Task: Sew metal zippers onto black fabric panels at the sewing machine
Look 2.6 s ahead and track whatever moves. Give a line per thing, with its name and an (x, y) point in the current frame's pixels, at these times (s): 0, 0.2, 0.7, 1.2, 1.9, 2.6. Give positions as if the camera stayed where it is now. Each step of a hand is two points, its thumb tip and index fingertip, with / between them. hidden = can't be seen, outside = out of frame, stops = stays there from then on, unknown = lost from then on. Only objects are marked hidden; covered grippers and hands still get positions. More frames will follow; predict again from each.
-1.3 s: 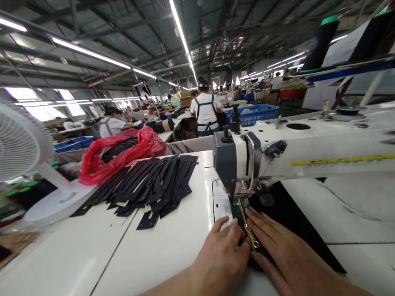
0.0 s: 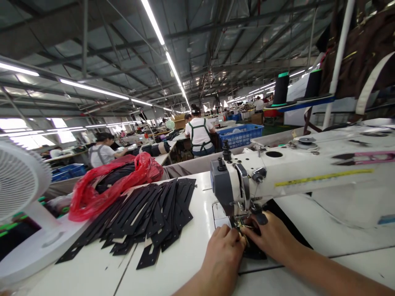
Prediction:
black fabric panel with gold zipper: (272, 220) (270, 225) (268, 226) (269, 225) (262, 221) (259, 219)
left hand: (244, 246)/(246, 246) (242, 249)/(245, 246) (243, 258)/(245, 245) (244, 258)/(247, 251) (240, 246)/(242, 241) (237, 239)/(239, 238)
right hand: (247, 224)/(248, 226) (246, 220)/(250, 227) (255, 261)/(242, 243) (257, 255)/(242, 248) (256, 240)/(242, 237) (251, 233)/(239, 231)

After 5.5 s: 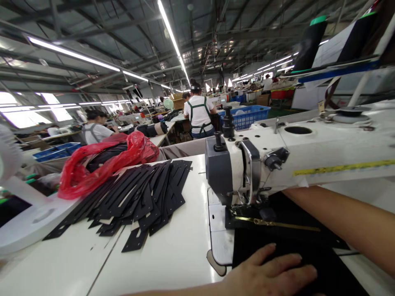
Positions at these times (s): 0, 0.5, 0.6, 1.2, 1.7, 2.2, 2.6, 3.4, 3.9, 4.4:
black fabric panel with gold zipper: (281, 238) (289, 251) (284, 255) (287, 245) (288, 245) (285, 237) (284, 233) (286, 231) outside hidden
left hand: outside (230, 235)/(235, 227) (230, 232)/(235, 226) (233, 234)/(236, 226) (234, 231)/(235, 228) (234, 226)/(234, 223) (232, 223)/(234, 222) (229, 224)/(235, 224) outside/(250, 295) unknown

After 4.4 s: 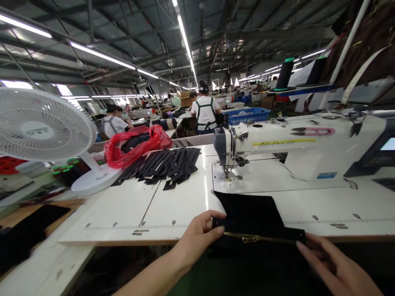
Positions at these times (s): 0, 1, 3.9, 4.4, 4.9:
black fabric panel with gold zipper: (256, 243) (240, 232) hidden hidden hidden
black fabric panel with gold zipper: hidden hidden hidden outside (321, 206)
left hand: (227, 225)/(226, 217) (203, 249)/(213, 243) unknown
right hand: (299, 241)/(297, 234) (265, 214)/(265, 221) unknown

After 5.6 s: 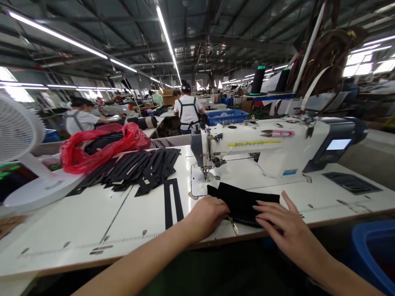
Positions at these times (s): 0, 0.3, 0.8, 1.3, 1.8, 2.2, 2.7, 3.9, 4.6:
black fabric panel with gold zipper: (244, 207) (244, 226) (229, 228) (237, 217) (235, 213) (234, 218) (236, 217) (229, 207) (229, 203)
black slotted trim strip: (173, 205) (173, 205) (173, 205) (173, 205) (173, 205) (173, 205) (180, 229) (211, 215) (206, 212)
left hand: (227, 214)/(233, 216) (229, 210)/(234, 217) (204, 230)/(213, 209) (218, 238)/(215, 197) (218, 235)/(214, 190) (210, 234)/(204, 182) (161, 248)/(181, 217) (203, 199)/(207, 194) (200, 200)/(207, 191)
right hand: (261, 221)/(255, 219) (267, 190)/(263, 191) (213, 184)/(207, 185) (237, 182)/(242, 185) (220, 211)/(218, 191) (225, 200)/(224, 183) (218, 197)/(213, 186) (216, 201)/(206, 186) (212, 203)/(202, 187)

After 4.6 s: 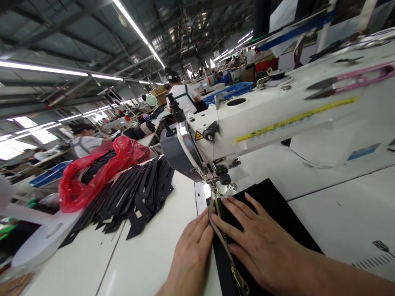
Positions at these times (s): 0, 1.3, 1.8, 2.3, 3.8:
black fabric panel with gold zipper: (262, 238) (260, 227) (254, 206) (246, 202) (253, 204)
black slotted trim strip: (227, 251) (223, 244) (224, 219) (218, 214) (223, 219)
left hand: (212, 237)/(220, 218) (216, 229)/(221, 215) (216, 206)/(221, 199) (216, 207)/(220, 197) (216, 213)/(224, 205)
right hand: (233, 243)/(211, 217) (241, 235)/(217, 215) (240, 211)/(218, 195) (239, 210)/(214, 193) (242, 210)/(219, 198)

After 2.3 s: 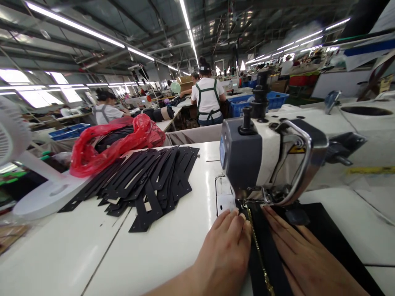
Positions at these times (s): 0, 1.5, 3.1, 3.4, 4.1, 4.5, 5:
black fabric panel with gold zipper: (302, 251) (310, 257) (308, 248) (309, 244) (301, 228) (297, 228) (296, 226)
black slotted trim strip: (264, 257) (265, 259) (265, 251) (262, 243) (256, 223) (261, 230) (261, 229)
left hand: (249, 237)/(254, 223) (249, 245)/(259, 237) (256, 247)/(259, 236) (252, 236)/(257, 229) (246, 237)/(255, 223) (245, 238)/(250, 231) (246, 241)/(253, 228)
right hand: (284, 254)/(255, 220) (288, 257)/(257, 228) unknown

